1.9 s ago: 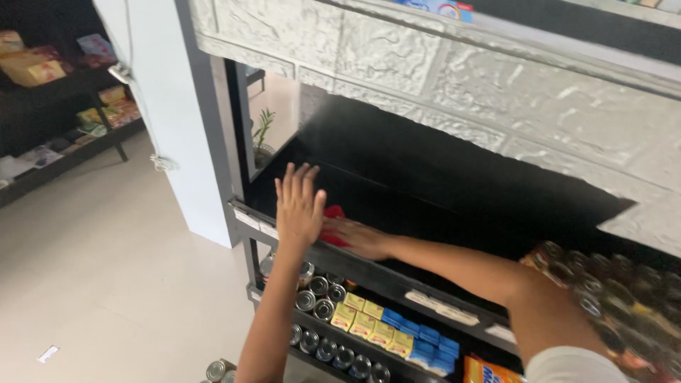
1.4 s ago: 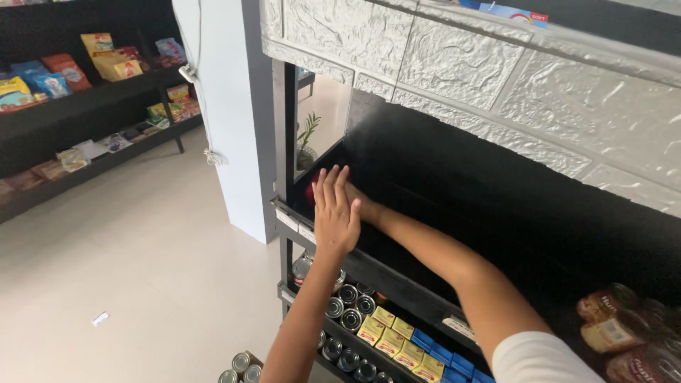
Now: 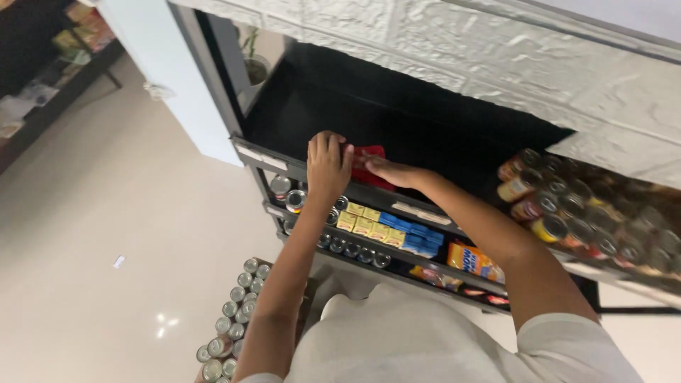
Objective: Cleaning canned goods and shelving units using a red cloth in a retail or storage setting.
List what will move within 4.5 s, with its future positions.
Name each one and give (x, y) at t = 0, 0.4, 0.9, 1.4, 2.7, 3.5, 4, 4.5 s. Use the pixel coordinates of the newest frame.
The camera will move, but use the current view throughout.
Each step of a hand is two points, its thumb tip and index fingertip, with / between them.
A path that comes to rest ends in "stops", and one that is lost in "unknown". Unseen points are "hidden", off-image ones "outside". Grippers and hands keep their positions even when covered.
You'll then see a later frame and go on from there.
red cloth: (369, 166) (387, 162) (390, 166) (466, 193) (399, 213) (419, 332) (425, 367) outside
left hand: (354, 147)/(342, 143) (404, 167)/(395, 153) (399, 170)/(393, 163) (482, 207)/(476, 200) (382, 185)/(394, 203) (398, 326)/(387, 327) outside outside/(418, 382)
right hand: (365, 158)/(358, 155) (442, 183)/(439, 173) (477, 191)/(473, 187) (523, 194)/(520, 181) (461, 214)/(449, 194) (460, 335)/(457, 330) (432, 363)/(425, 359) outside/(429, 377)

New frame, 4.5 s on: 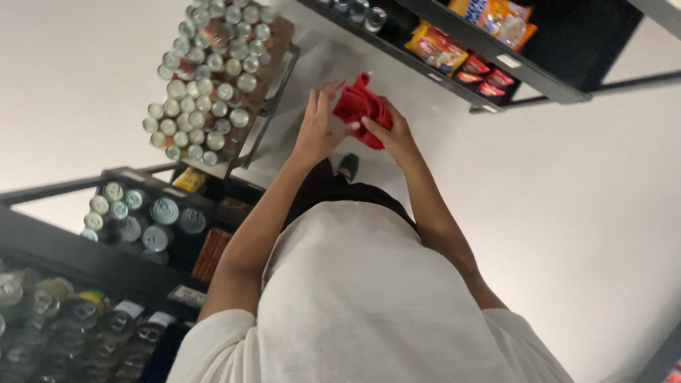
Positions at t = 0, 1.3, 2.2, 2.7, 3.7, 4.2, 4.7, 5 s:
red cloth: (362, 110) (446, 160) (334, 102) (241, 71) (287, 22) (277, 16) (270, 28) (173, 28)
small can with purple and orange label: hidden hidden hidden hidden (272, 13) (270, 9) (245, 21) (198, 77)
left hand: (361, 123)/(344, 79) (427, 157)/(445, 148) (310, 120)/(306, 107) (233, 58)/(227, 53) (253, 30)/(254, 34) (259, 40)/(259, 45) (257, 49)/(225, 6) (200, 61)/(188, 60)
right hand: (359, 119)/(366, 97) (420, 176)/(447, 139) (356, 105)/(333, 94) (257, 26)/(257, 33) (293, 28)/outside (282, 23)/outside (267, 28)/(247, 13) (180, 31)/(140, 25)

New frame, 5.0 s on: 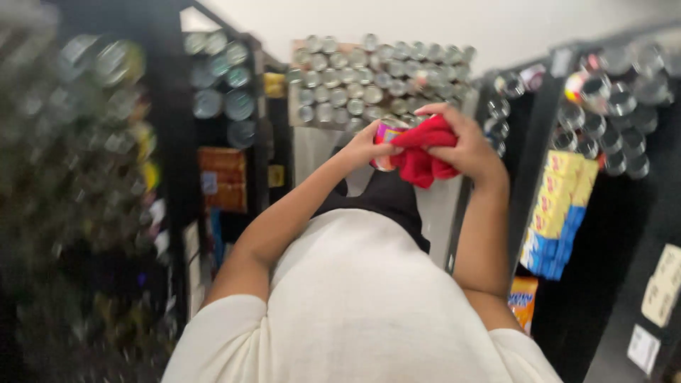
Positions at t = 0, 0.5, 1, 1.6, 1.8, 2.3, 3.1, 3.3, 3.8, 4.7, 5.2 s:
red cloth: (426, 149) (329, 154) (343, 180) (384, 181) (351, 210) (394, 185) (414, 124) (380, 120) (473, 84) (646, 266) (626, 213)
small can with purple and orange label: (387, 146) (365, 161) (358, 201) (329, 178) (337, 180) (358, 185) (413, 165) (399, 148) (426, 63) (649, 220) outside
left hand: (403, 153)/(398, 130) (382, 147)/(360, 122) (381, 200)/(349, 180) (292, 190)/(316, 150) (305, 195)/(342, 157) (319, 182)/(363, 163) (405, 141)/(405, 146) (387, 121)/(387, 116) (409, 18)/(450, 45) (677, 234)/outside outside
right hand: (425, 155)/(418, 118) (329, 173)/(334, 158) (357, 157)/(335, 158) (415, 193)/(385, 158) (359, 233)/(340, 222) (411, 217)/(407, 200) (425, 100)/(422, 115) (384, 101)/(394, 119) (450, 135)/(447, 97) (662, 259)/outside (655, 200)/outside

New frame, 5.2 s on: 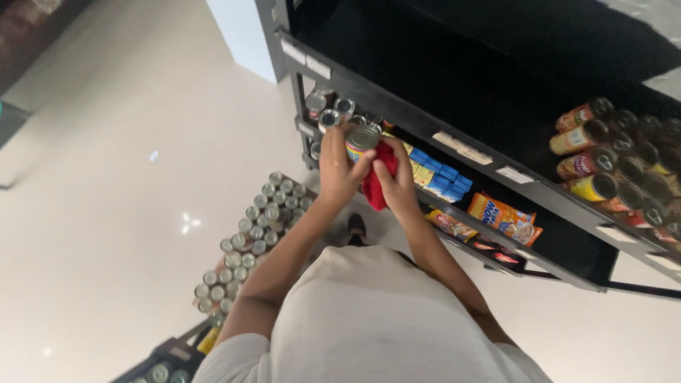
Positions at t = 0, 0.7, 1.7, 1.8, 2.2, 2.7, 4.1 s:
red cloth: (379, 176) (328, 204) (299, 180) (292, 168) (258, 133) (242, 154) (184, 178)
small can with purple and orange label: (362, 147) (281, 228) (284, 232) (280, 230) (273, 232) (269, 233) (226, 223)
left hand: (382, 154)/(354, 127) (291, 235)/(276, 226) (298, 234)/(278, 233) (295, 234)/(275, 231) (292, 232)/(270, 236) (286, 231)/(264, 240) (244, 214)/(229, 220)
right hand: (373, 160)/(376, 140) (327, 189)/(325, 187) (291, 167)/(289, 169) (283, 155)/(283, 157) (246, 117)/(247, 119) (223, 143)/(224, 144) (179, 190)/(177, 191)

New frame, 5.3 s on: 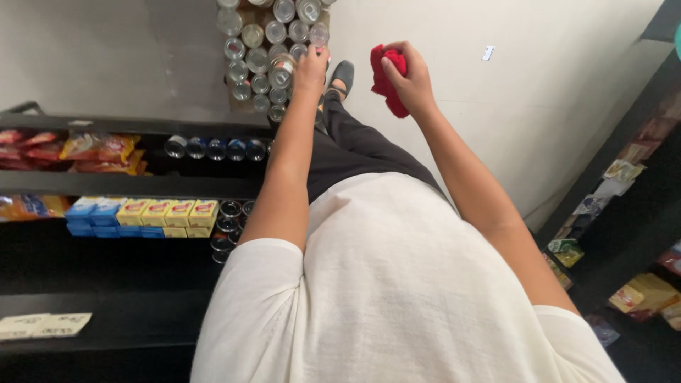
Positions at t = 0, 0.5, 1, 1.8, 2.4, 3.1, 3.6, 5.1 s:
red cloth: (387, 79) (389, 74) (371, 64) (313, 251) (350, 380) outside outside outside
small can with purple and orange label: (318, 39) (325, 38) (326, 74) hidden hidden hidden hidden hidden
left hand: (328, 51)/(318, 53) (333, 58)/(320, 40) (308, 84)/(299, 63) (337, 282)/(323, 273) outside outside outside outside
right hand: (383, 60)/(385, 51) (382, 54)/(384, 44) (367, 37)/(363, 32) (304, 245)/(292, 237) (359, 371)/outside outside outside outside

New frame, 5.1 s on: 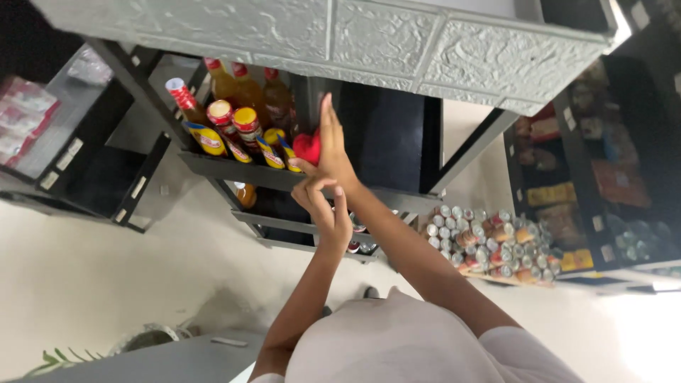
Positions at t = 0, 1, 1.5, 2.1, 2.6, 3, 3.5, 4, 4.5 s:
red cloth: (308, 148) (388, 204) (309, 204) (333, 192) (395, 203) (324, 191) (403, 229) (437, 213) (449, 193)
left hand: (340, 184)/(335, 181) (326, 211)/(323, 207) (305, 222)/(303, 220) (308, 225)/(308, 223) (291, 234)/(289, 231) (328, 223)/(327, 217) (329, 239)/(328, 236) (399, 232)/(397, 226) (424, 193)/(419, 182)
right hand: (287, 161)/(322, 97) (372, 208)/(382, 194) (301, 224)/(299, 209) (326, 186)/(328, 182) (394, 204)/(390, 196) (314, 203)/(311, 180) (396, 225)/(406, 219) (432, 215)/(441, 201) (438, 195)/(439, 179)

